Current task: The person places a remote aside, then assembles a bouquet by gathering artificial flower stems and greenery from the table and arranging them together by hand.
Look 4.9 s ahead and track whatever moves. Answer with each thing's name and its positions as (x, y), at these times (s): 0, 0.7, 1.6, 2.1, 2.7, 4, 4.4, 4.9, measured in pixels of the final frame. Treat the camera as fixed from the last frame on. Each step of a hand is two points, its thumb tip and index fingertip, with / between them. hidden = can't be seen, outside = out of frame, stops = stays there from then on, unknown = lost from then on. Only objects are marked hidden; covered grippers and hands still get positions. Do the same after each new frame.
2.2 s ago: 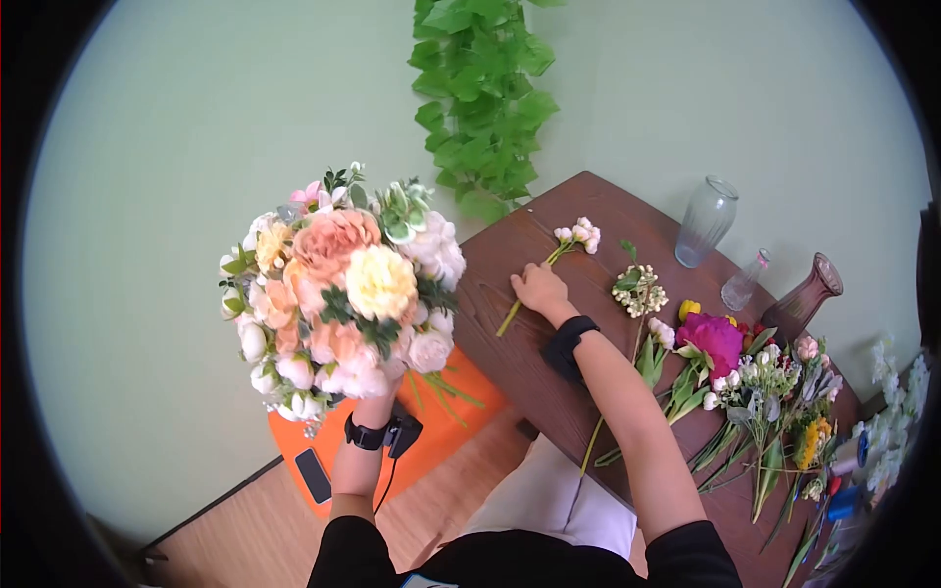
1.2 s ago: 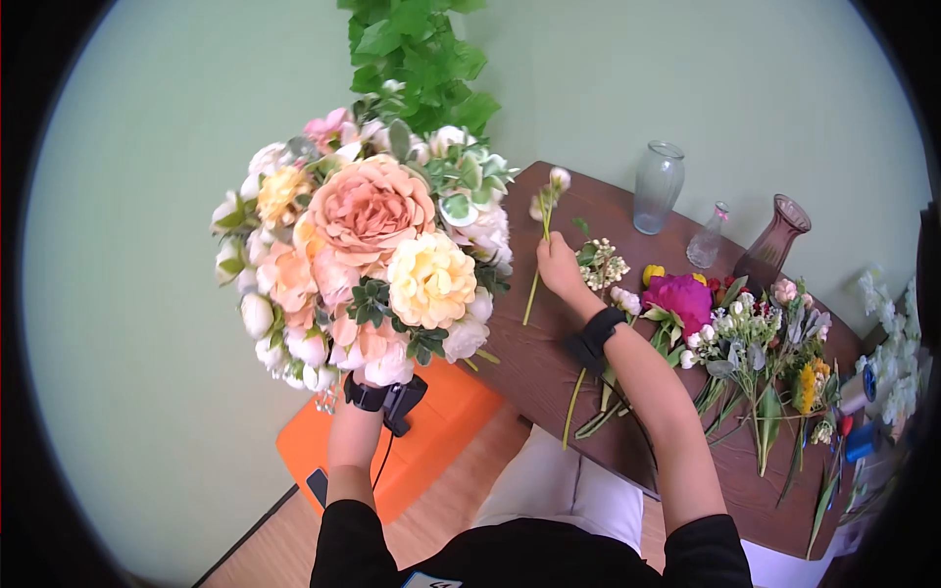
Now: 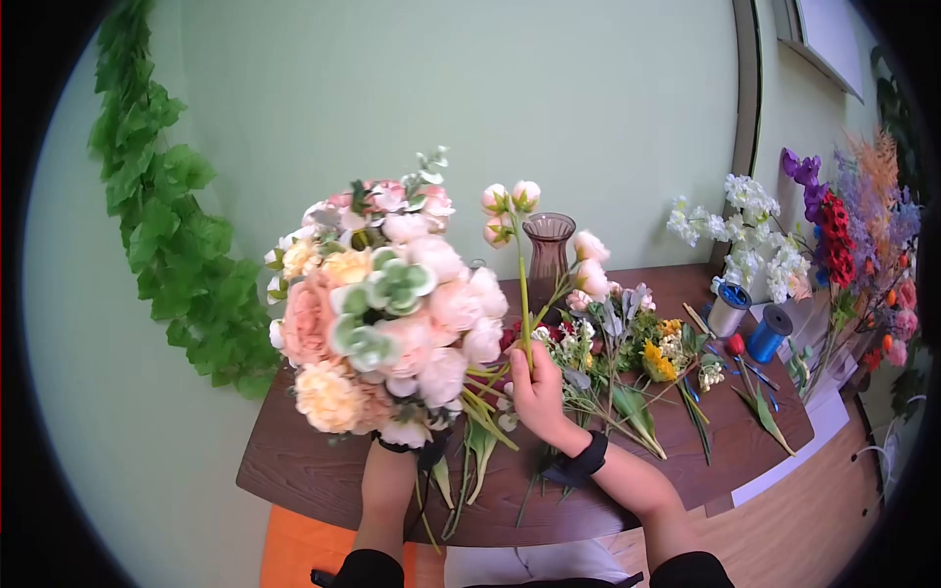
large pastel flower bouquet: (390, 312) (398, 314) (397, 309) (399, 339) (368, 336) hidden hidden hidden
pale pink peony stem: (535, 272) (486, 299) (482, 326) (477, 360) (462, 368) (541, 284) (484, 281) (482, 282)
left hand: (403, 448)/(407, 442) (406, 455)/(406, 449) (422, 366)/(418, 365) (410, 439)/(406, 435) (406, 431)/(400, 428) unknown
right hand: (512, 354)/(510, 352) (492, 378)/(496, 368) (487, 386)/(492, 379) (470, 409)/(480, 393) (476, 413)/(480, 399) (530, 343)/(531, 333) (505, 358)/(503, 365) (493, 368)/(491, 373)

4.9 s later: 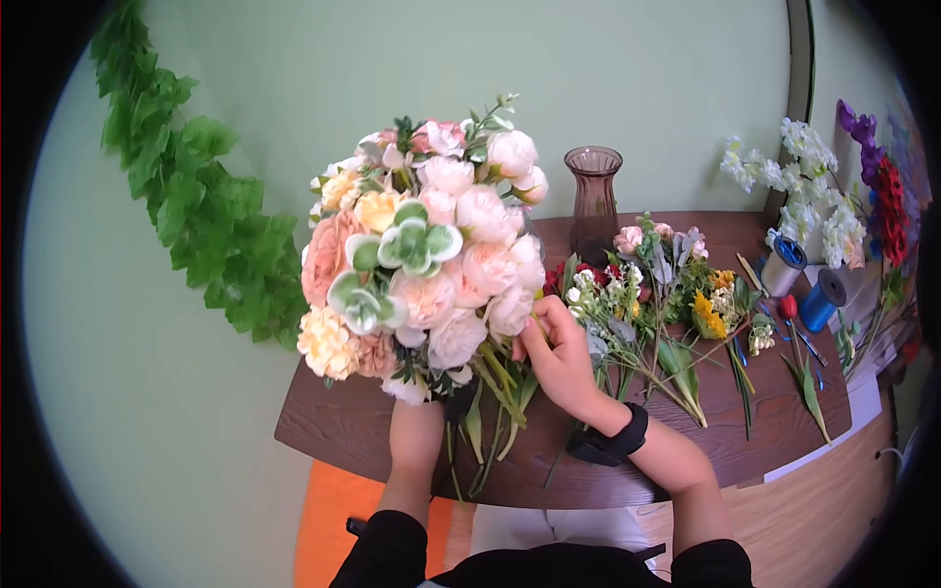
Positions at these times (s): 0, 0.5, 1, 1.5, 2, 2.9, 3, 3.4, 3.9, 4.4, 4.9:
pale pink peony stem: (512, 220) (505, 257) (567, 376) (620, 472) (536, 468) (580, 488) (605, 466) (686, 428) (693, 482) (664, 459) (642, 434)
right hand: (524, 318)/(522, 324) (498, 356)/(492, 355) (505, 463)/(495, 458) (582, 502)/(566, 495) (467, 525)/(473, 500) (507, 531)/(509, 480) (531, 505)/(535, 456) (635, 450)/(627, 404) (637, 498)/(627, 476) (613, 489)/(589, 467) (594, 467)/(555, 437)

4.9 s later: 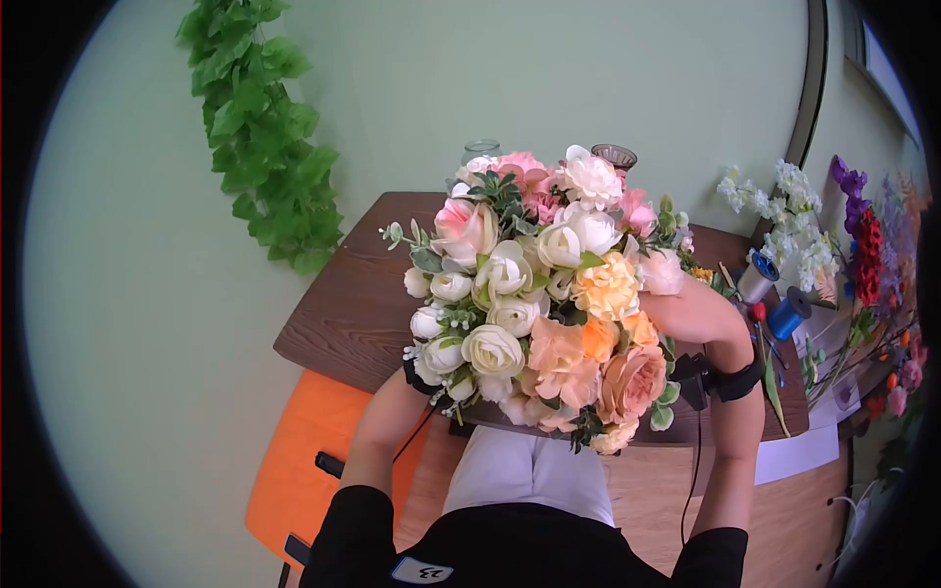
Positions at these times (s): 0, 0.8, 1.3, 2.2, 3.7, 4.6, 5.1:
large pastel flower bouquet: hidden hidden hidden hidden (301, 308) (316, 319) (336, 285)
cream berry sprig: hidden hidden hidden hidden (436, 261) (455, 212) (460, 230)
right hand: (619, 297)/(592, 277) (609, 245)/(590, 248) (581, 253)/(569, 217) (508, 227)/(486, 198) (555, 294)/(557, 292) (435, 257)/(431, 256) (420, 281)/(416, 261)

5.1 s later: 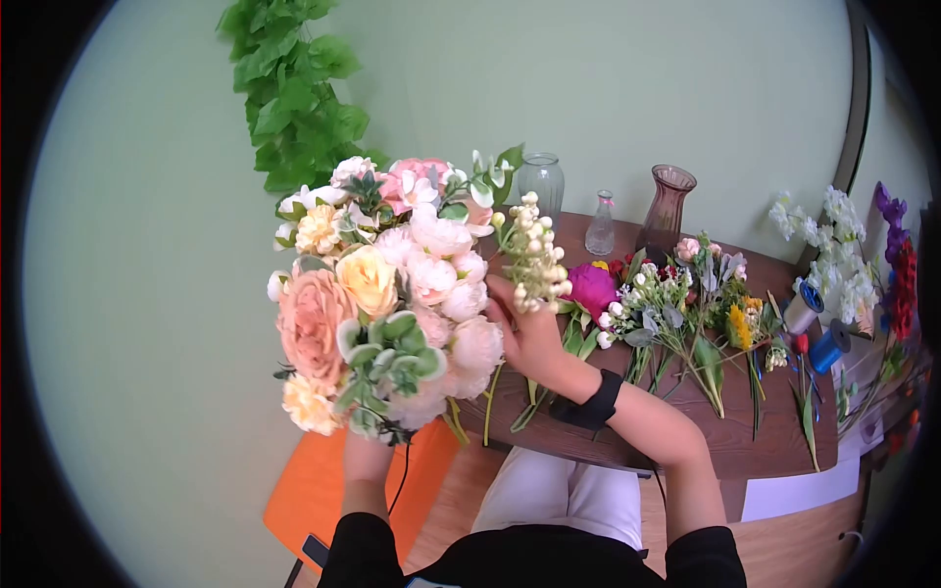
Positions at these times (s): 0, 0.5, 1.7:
large pastel flower bouquet: (385, 297) hidden (345, 312)
cream berry sprig: (534, 257) (506, 299) (540, 245)
right hand: (489, 309)/(486, 288) (486, 343)/(485, 330) (517, 297)/(516, 291)

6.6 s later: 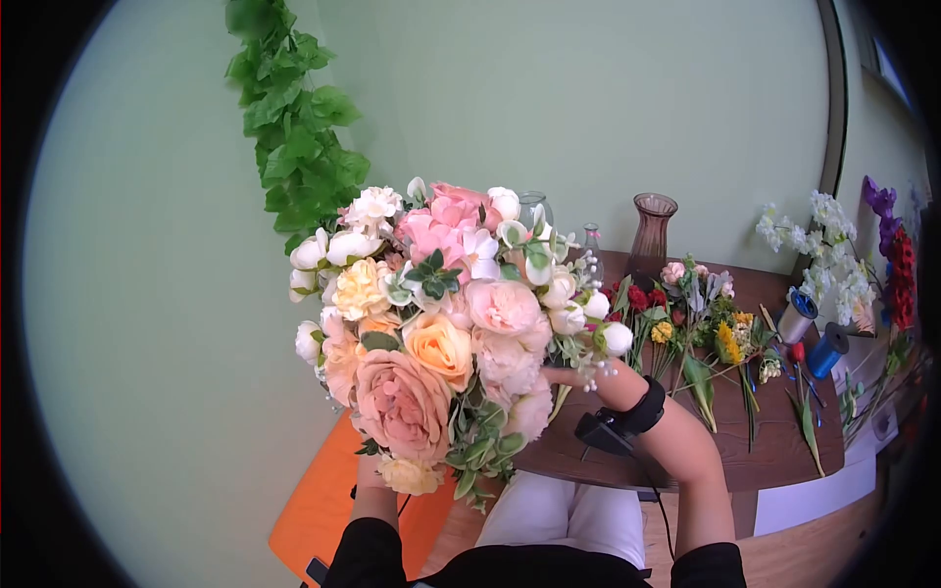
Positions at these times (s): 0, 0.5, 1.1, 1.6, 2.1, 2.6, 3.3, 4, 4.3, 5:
large pastel flower bouquet: (434, 331) (442, 308) (352, 269) (361, 287) (367, 289) (391, 293) (404, 310) (406, 322) (404, 316) (418, 321)
cream berry sprig: hidden hidden (514, 307) (514, 307) (527, 268) (543, 304) (501, 327) (498, 315) (483, 345) (506, 321)
white bud spray with gray-green leaves: (576, 316) (572, 266) (429, 185) (446, 221) (446, 233) (483, 245) (475, 270) (479, 310) (453, 332) (491, 314)
left hand: (408, 428)/(410, 413) (417, 412)/(421, 414) (373, 296)/(393, 289) (380, 327)/(398, 314) (372, 323)/(394, 330) (397, 310)/(425, 317) (395, 317)/(424, 322) (377, 423)/(404, 425) (379, 428)/(405, 429) (374, 430)/(399, 428)
right hand: (515, 361)/(494, 317) (518, 302)/(490, 299) (544, 300)/(533, 294) (490, 341)/(488, 347) (495, 318)/(490, 314) (482, 332)/(483, 321) (470, 366)/(459, 343) (467, 369)/(470, 361) (466, 383)/(462, 365) (472, 387)/(465, 368)

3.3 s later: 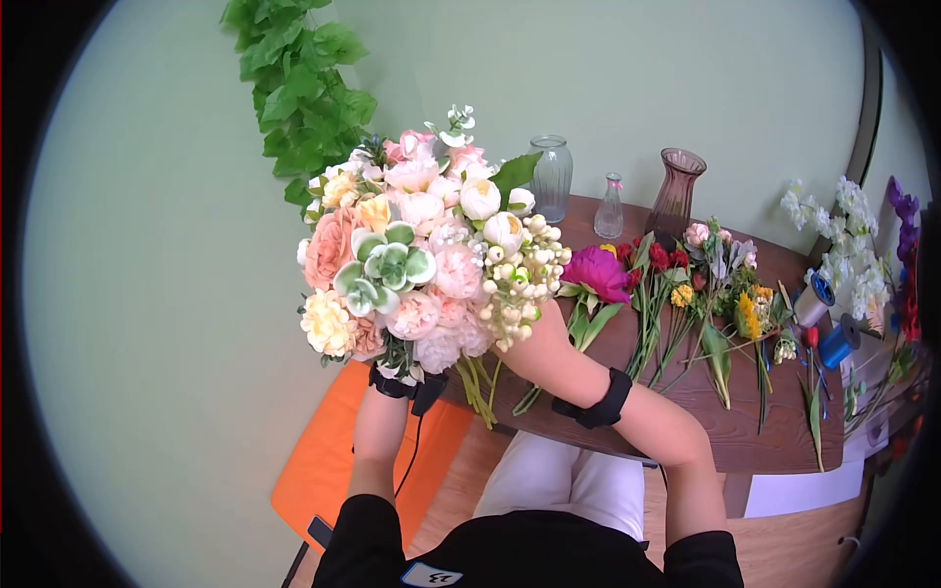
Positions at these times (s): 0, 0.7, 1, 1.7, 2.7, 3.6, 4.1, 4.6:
large pastel flower bouquet: (412, 257) (414, 271) (411, 264) (428, 270) (461, 260) (384, 237) (358, 244) (362, 237)
cream berry sprig: (520, 279) (519, 266) (500, 298) (525, 273) (567, 238) (486, 206) (473, 192) (454, 203)
white bud spray with gray-green leaves: (494, 213) (496, 260) (466, 283) (509, 264) (564, 253) (474, 151) (470, 162) (439, 162)
long bare green stem: (492, 377) (492, 377) (492, 377) (492, 377) (492, 377) (492, 377) (492, 367) (510, 358)
left hand: (401, 266)/(434, 272) (379, 385)/(409, 387) (381, 391)/(410, 391) (376, 394)/(404, 390) (421, 285)/(446, 288) (402, 283)/(428, 286) (372, 280)/(398, 281) (377, 269)/(405, 273)
right hand: (485, 322)/(474, 296) (481, 327)/(486, 317) (479, 341)/(476, 321) (484, 345)/(478, 324) (495, 347)/(477, 308) (606, 398)/(601, 375) (502, 344)/(518, 340) (504, 326)/(516, 325)

